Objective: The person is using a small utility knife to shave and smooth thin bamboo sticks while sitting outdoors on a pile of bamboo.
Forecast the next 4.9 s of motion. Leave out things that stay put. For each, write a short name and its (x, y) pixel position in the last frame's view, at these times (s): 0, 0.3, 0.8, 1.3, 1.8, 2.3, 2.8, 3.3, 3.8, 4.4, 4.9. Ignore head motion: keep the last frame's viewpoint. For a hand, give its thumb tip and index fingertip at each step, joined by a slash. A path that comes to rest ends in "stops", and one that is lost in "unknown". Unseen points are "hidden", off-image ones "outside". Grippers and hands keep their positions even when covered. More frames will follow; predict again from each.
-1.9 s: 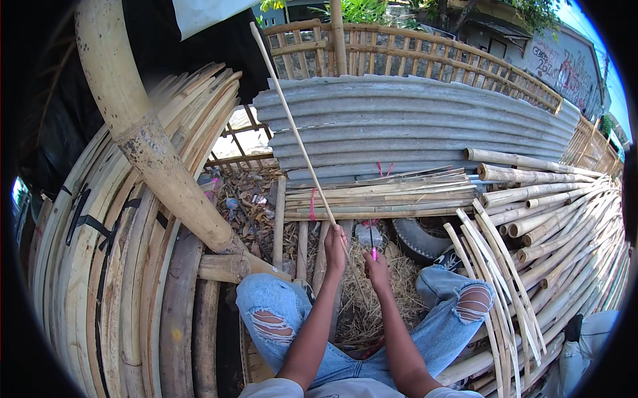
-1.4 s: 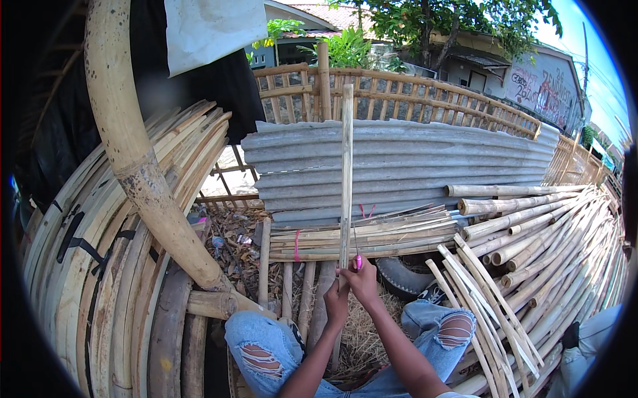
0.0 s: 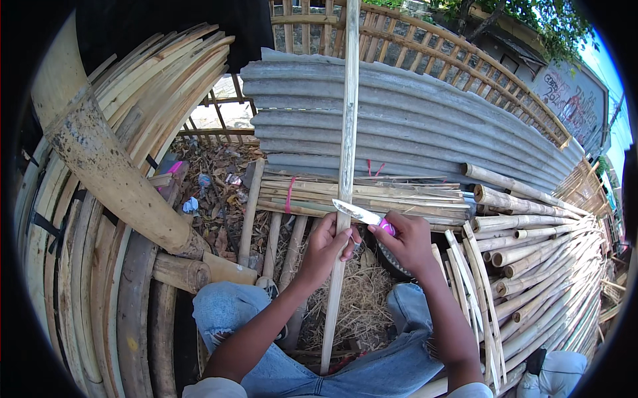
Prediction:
long thin bamboo strip: (347, 174) (346, 189) (344, 192) (349, 195) (350, 198) (350, 197) (344, 193) (342, 189) stops
small knife with pink handle: (373, 220) (365, 229) (364, 229) (357, 230) (355, 233) (352, 234) (348, 231) stops
left hand: (346, 224)/(353, 222) (341, 228)/(354, 236) (338, 229)/(351, 245) (344, 229)/(355, 243) (351, 234)/(359, 245) (347, 236)/(357, 246) (339, 233)/(349, 244) stops
right hand: (373, 228)/(391, 233) (366, 238)/(387, 238) (365, 239)/(387, 236) (361, 241)/(379, 237) (360, 245)/(375, 238) (359, 243)/(374, 237) (354, 242)/(369, 236) stops

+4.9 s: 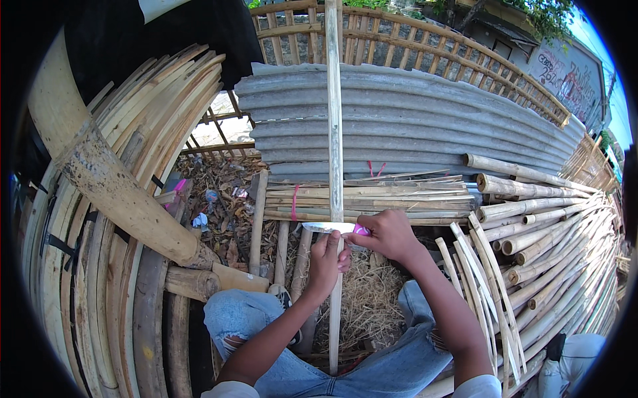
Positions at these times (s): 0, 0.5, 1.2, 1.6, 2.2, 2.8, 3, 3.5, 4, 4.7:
long thin bamboo strip: (337, 189) (339, 191) (336, 192) (341, 193) (331, 192) (338, 199) (346, 202) (397, 180) (388, 183) (404, 175)
small knife with pink handle: (345, 228) (345, 230) (342, 227) (345, 229) (418, 175) (364, 211) (361, 213) (421, 169) (413, 168) (430, 170)
left hand: (335, 230)/(348, 243) (336, 231)/(350, 243) (332, 231)/(346, 246) (336, 229)/(350, 244) (330, 226)/(342, 240) (336, 228)/(346, 228) (344, 233)/(353, 234) (372, 257)/(374, 250) (363, 246)/(367, 236) (367, 256)/(360, 244)
right hand: (351, 238)/(365, 231) (351, 238)/(366, 232) (346, 237)/(366, 232) (350, 238)/(367, 234) (421, 180)/(423, 202) (342, 222)/(356, 224) (341, 223)/(354, 225) (396, 176)/(408, 186) (387, 184)/(404, 189) (397, 181)/(416, 189)

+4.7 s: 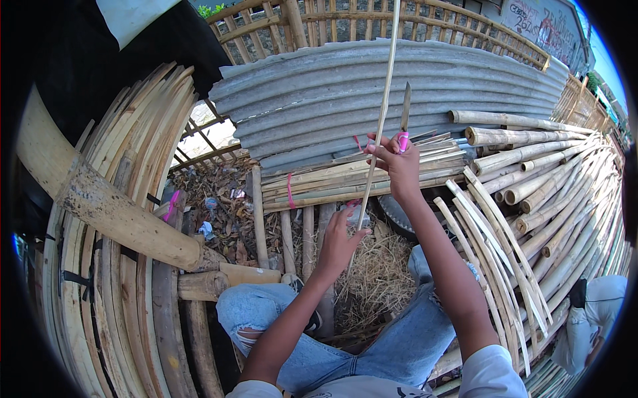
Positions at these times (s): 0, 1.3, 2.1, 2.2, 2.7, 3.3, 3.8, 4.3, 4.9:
long thin bamboo strip: (379, 139) (387, 139) (346, 143) (342, 137) (368, 131) (368, 131) (399, 139) (371, 125) (376, 126)
small knife with pink handle: (404, 129) (361, 211) (350, 199) (341, 209) (373, 154) (360, 188) (418, 130) (370, 137) (395, 129)
left hand: (362, 227)/(354, 217) (350, 223)/(349, 238) (331, 214)/(338, 234) (330, 214)/(338, 233) (340, 218)/(334, 232) (342, 219)/(335, 231) (352, 226)/(366, 243) (347, 223)/(342, 230) (339, 220)/(327, 230)
right hand: (373, 147)/(394, 150) (371, 209)/(388, 206) (356, 207)/(375, 197) (352, 213)/(369, 203) (366, 169)/(385, 170) (370, 184)/(385, 181) (398, 138)/(404, 146) (378, 147)/(387, 154) (395, 141)/(405, 151)

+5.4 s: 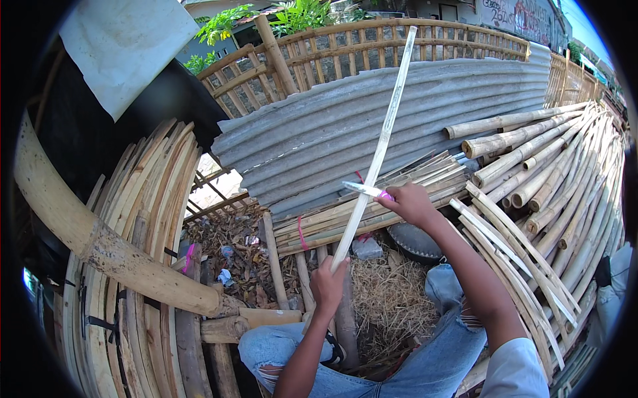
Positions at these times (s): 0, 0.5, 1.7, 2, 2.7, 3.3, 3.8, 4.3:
long thin bamboo strip: (376, 167) (369, 162) (365, 159) (363, 159) (356, 157) (354, 153) stops
small knife with pink handle: (373, 192) (374, 199) (390, 185) (397, 179) (386, 180) stops
right hand: (380, 198)/(391, 198) (381, 200)/(393, 204) (394, 191)/(405, 191) (398, 187)/(414, 191) (390, 188)/(407, 191) (386, 192)/(403, 195) stops

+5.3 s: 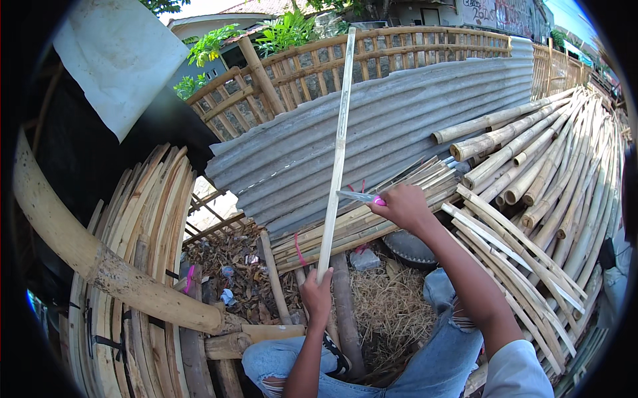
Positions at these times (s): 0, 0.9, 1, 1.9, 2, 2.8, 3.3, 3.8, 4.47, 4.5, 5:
long thin bamboo strip: (338, 167) (343, 169) (343, 166) (331, 164) (327, 166) (336, 164) (331, 164) (357, 166) (361, 166) stops
small knife with pink handle: (367, 198) (380, 182) (391, 174) (373, 186) (360, 207) (350, 232) (352, 228) (365, 190) (369, 182) (363, 191) (380, 160)
left hand: (330, 269)/(325, 277) (333, 269)/(332, 279) (334, 269)/(333, 279) (333, 268)/(338, 285) (331, 268)/(337, 285) (336, 267)/(337, 283) (334, 267)/(335, 278) (341, 271)/(334, 280) (344, 271)/(337, 281) stops
right hand: (373, 200)/(389, 201) (380, 192)/(397, 196) (388, 183)/(403, 190) (380, 190)/(389, 202) (367, 210)/(380, 214) (357, 239)/(370, 231) (357, 237)/(374, 230) (368, 201)/(385, 203) (374, 184)/(388, 189) (371, 189)/(386, 193) (378, 176)/(394, 181)

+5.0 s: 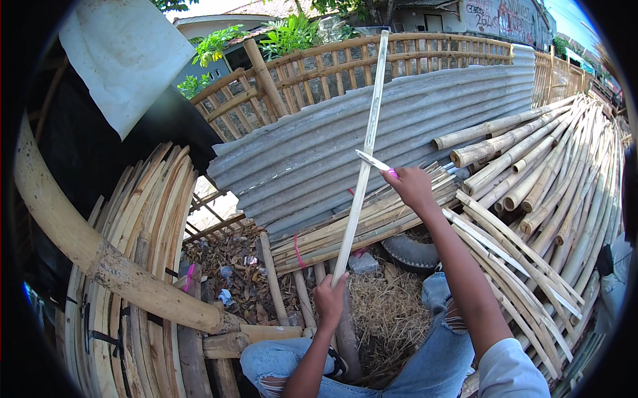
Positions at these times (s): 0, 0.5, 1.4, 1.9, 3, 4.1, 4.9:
small knife with pink handle: (381, 166) (375, 184) (381, 175) (383, 179) (378, 183) (374, 182) (373, 193)
right hand: (378, 182)/(393, 186) (377, 188)/(390, 194) (381, 186)/(398, 192) (386, 187)/(402, 195) (382, 188)/(400, 193) (374, 193)/(389, 200) (378, 193)/(393, 202)

